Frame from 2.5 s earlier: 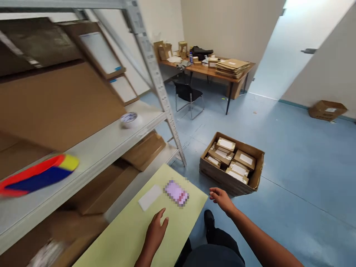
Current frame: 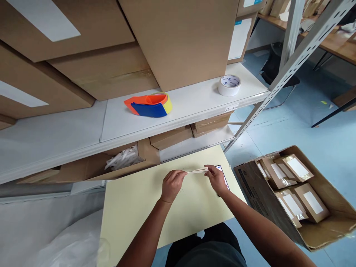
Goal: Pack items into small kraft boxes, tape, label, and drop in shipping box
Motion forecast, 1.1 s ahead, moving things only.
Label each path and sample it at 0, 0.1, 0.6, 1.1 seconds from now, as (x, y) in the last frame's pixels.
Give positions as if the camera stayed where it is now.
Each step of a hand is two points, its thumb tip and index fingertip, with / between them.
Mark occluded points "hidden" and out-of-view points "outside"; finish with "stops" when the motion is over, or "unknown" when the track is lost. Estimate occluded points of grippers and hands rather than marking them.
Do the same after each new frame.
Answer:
white label sheets: (195, 171) (195, 169) (198, 160) (193, 166)
left hand: (183, 174)/(187, 174) (183, 169)/(187, 168) (171, 202)/(175, 194) outside/(143, 250)
right hand: (206, 171)/(204, 167) (206, 168)/(203, 165) (201, 171)/(198, 164) (195, 178)/(192, 173)

